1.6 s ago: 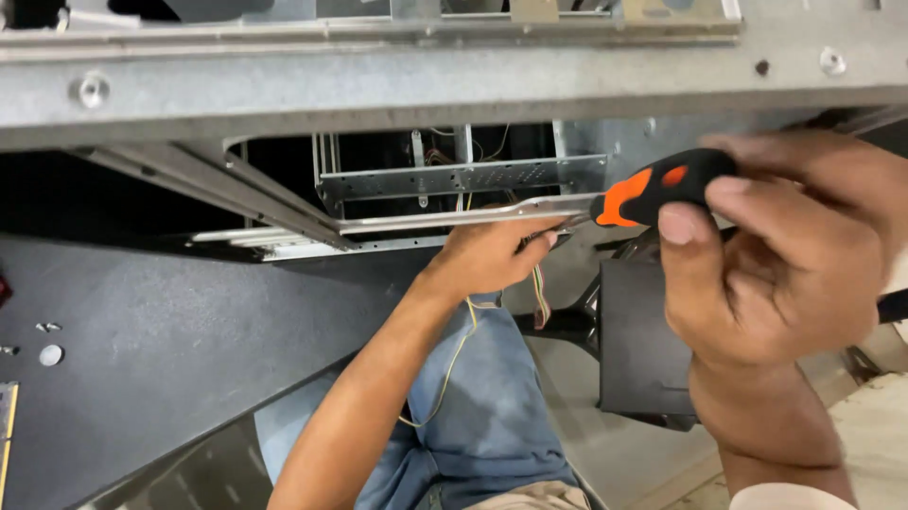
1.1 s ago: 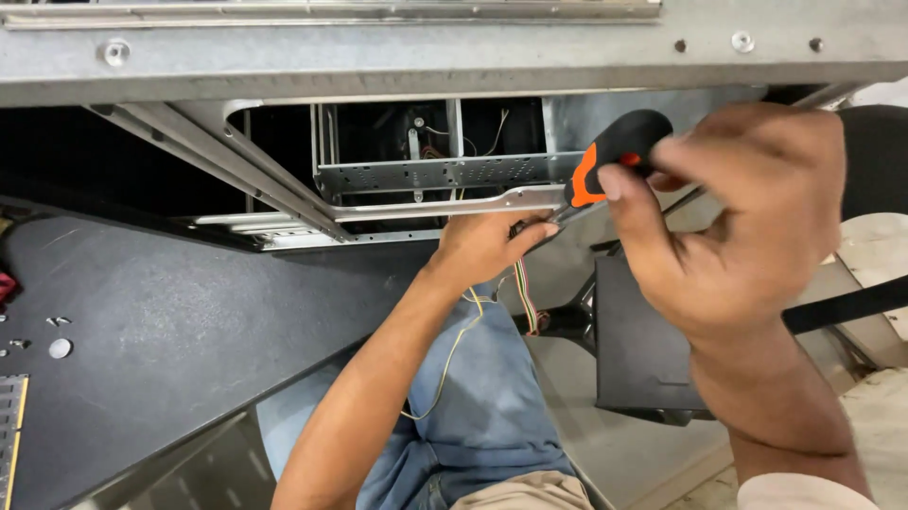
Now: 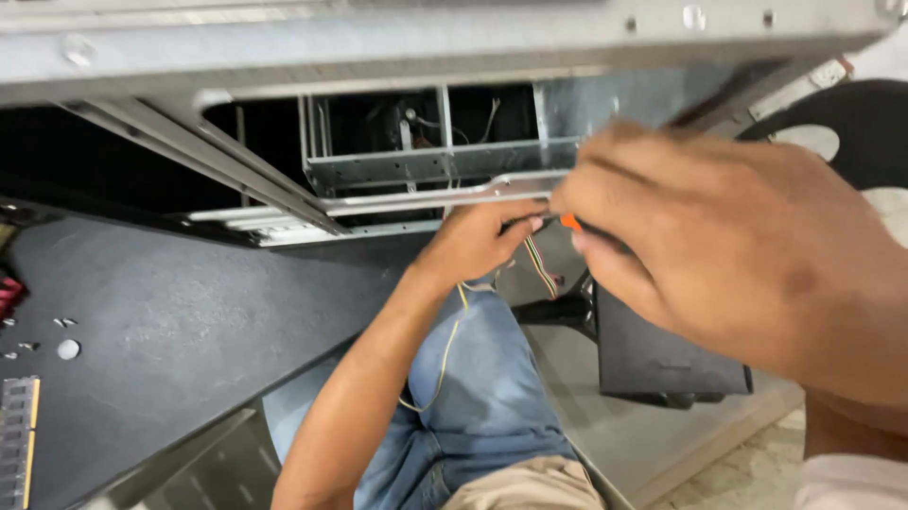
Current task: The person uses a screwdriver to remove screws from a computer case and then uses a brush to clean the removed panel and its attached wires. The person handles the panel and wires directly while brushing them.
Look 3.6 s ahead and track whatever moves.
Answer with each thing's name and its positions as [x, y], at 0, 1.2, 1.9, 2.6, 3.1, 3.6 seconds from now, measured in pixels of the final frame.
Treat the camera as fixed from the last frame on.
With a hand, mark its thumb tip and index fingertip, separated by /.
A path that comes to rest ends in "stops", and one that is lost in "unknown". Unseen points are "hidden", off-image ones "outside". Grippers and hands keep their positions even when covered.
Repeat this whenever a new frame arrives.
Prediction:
orange and black screwdriver: [573, 222] [729, 227] [639, 248] [594, 284] [588, 294] [587, 297]
left hand: [536, 220]/[557, 207] [533, 212]/[527, 215] [536, 206]/[535, 210] [534, 203]/[544, 177] [534, 201]/[541, 199] [528, 224]/[533, 222]
right hand: [579, 233]/[606, 205] [801, 198]/[782, 200] [638, 191]/[657, 166] [582, 217]/[585, 204] [574, 230]/[573, 222] [569, 233]/[568, 224]

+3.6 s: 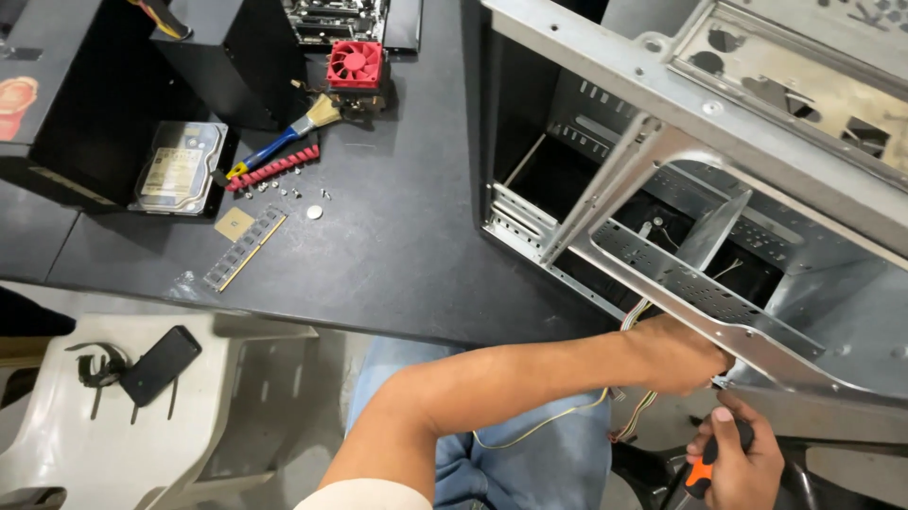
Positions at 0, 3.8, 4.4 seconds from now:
orange and black screwdriver: [698, 477] outside outside
left hand: [687, 370]/[692, 372] [703, 358]/[714, 347] [701, 367]/[711, 370]
right hand: [720, 407]/[720, 398] outside outside

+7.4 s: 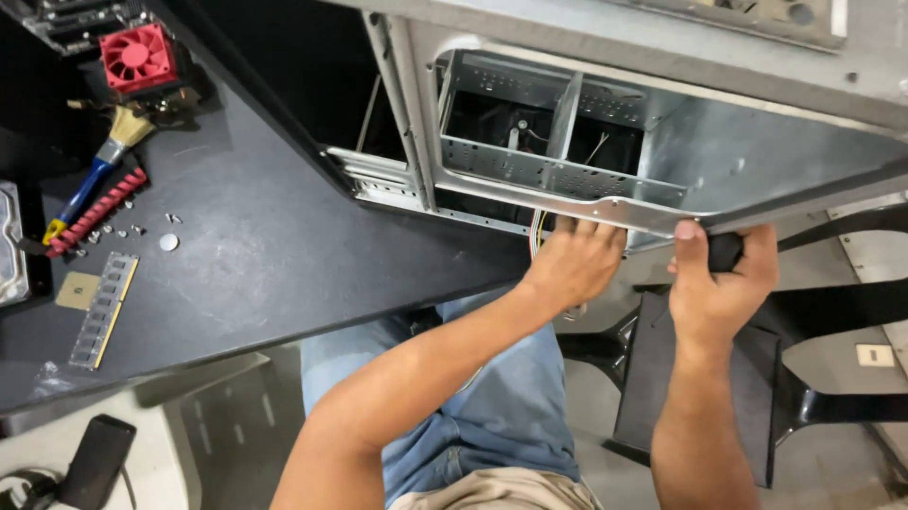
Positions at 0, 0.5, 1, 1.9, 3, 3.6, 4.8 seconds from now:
orange and black screwdriver: [717, 255] [694, 268] [695, 291] [673, 275] [289, 215] [319, 220] [321, 240]
open metal computer case: [567, 106] [536, 107] [529, 102] [557, 92] [497, 94] stops
left hand: [609, 249]/[617, 229] [633, 260]/[630, 254] [245, 243]/[247, 245] [236, 220]/[182, 166] [379, 242]/[353, 201] stops
right hand: [689, 219]/[705, 229] [715, 212]/[700, 246] [706, 257]/[700, 261] [699, 207]/[702, 217] [293, 183]/[356, 151] [355, 210]/[388, 149] [416, 227]/[369, 168]

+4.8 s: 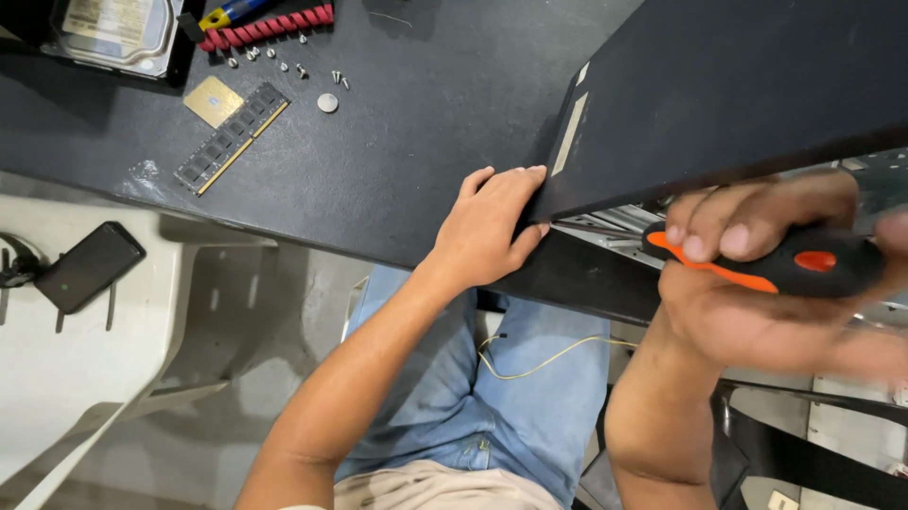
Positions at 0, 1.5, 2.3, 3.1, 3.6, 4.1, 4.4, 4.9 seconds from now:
orange and black screwdriver: [667, 242] [827, 289] [772, 245] [784, 241] [845, 252] [787, 251] [757, 247] [737, 244]
left hand: [541, 229]/[544, 174] [574, 247]/[582, 244] [587, 226]/[604, 210] [600, 219]/[575, 238] [606, 230]/[592, 225] [546, 224]/[535, 229] [540, 221]/[524, 189] [539, 219]/[527, 203]
right hand: [893, 319]/[860, 224] [902, 252]/[799, 252] [737, 298]/[760, 189] [738, 280]/[754, 183] [903, 286]/[791, 207] outside/[837, 258] outside/[823, 246] outside/[850, 251]

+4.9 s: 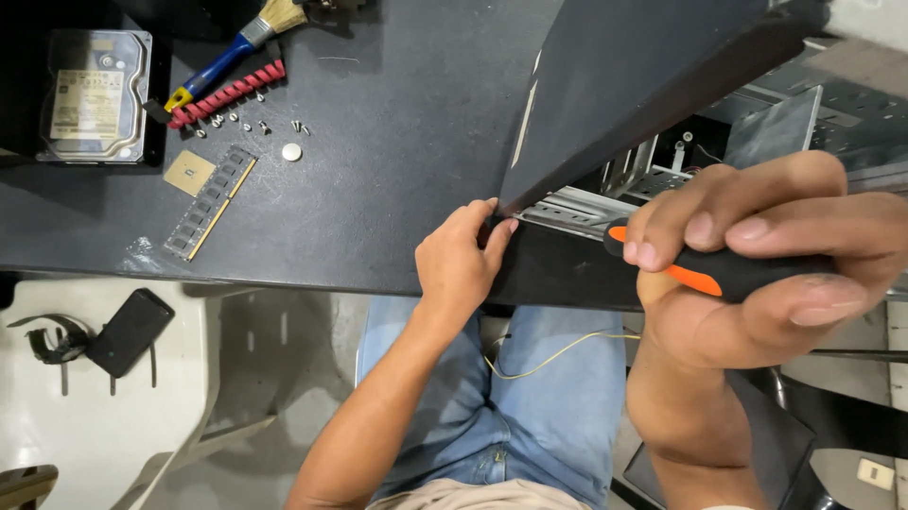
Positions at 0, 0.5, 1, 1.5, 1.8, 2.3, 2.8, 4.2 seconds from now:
orange and black screwdriver: [627, 242] [611, 240] [602, 238] [598, 240] [607, 247] [633, 269] [494, 338] [536, 343]
small screw: hidden hidden hidden hidden hidden [500, 237] [299, 128] hidden
left hand: [508, 222]/[496, 209] [508, 222]/[496, 209] [509, 222]/[495, 210] [509, 223]/[495, 208] [512, 229]/[493, 218] [491, 235]/[490, 229] [288, 138]/[297, 126] [431, 389]/[426, 400]
right hand: [821, 292]/[751, 230] [816, 290]/[755, 221] [822, 297]/[750, 226] [834, 305]/[765, 229] [868, 329]/[793, 245] [800, 295]/[777, 285] [661, 323]/[614, 309] [674, 347]/[643, 305]

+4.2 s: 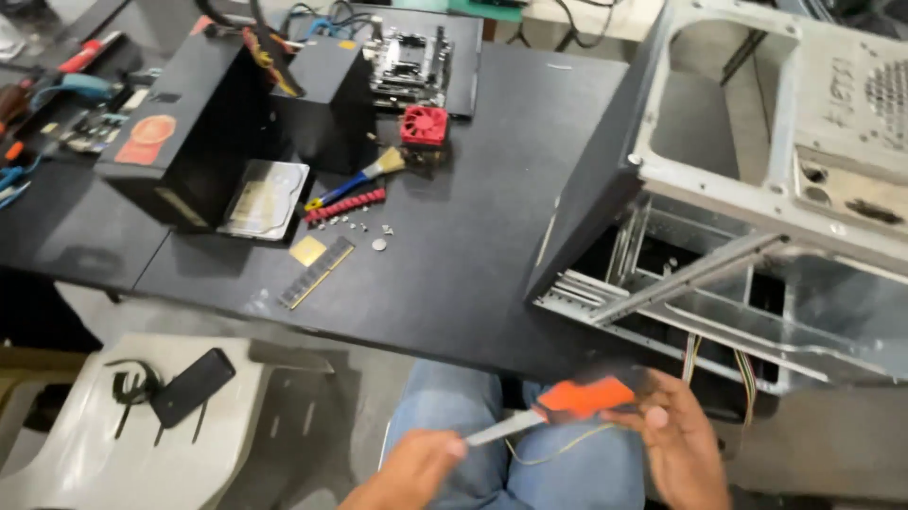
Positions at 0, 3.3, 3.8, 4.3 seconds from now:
orange and black screwdriver: [550, 408] [445, 248] stops
open metal computer case: [738, 213] hidden outside outside
black front panel with wires: hidden [651, 309] [607, 306] [625, 298]
left hand: [455, 443]/[448, 458] [604, 327]/[571, 300] [877, 381]/[862, 308] [684, 307]/[678, 292]

